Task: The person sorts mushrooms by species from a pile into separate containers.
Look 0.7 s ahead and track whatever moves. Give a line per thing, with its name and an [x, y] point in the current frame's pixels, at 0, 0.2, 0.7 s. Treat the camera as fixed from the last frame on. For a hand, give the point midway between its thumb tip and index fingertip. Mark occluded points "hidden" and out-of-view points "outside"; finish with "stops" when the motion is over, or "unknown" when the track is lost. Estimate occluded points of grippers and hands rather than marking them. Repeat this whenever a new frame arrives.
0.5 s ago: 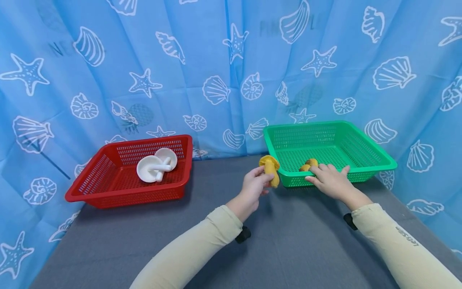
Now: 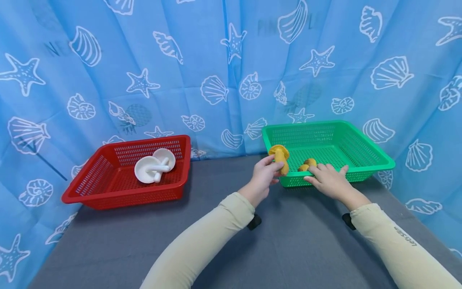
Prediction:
yellow mushroom: [280, 157] [289, 157] [285, 168]
left hand: [285, 158] [289, 154] [276, 165]

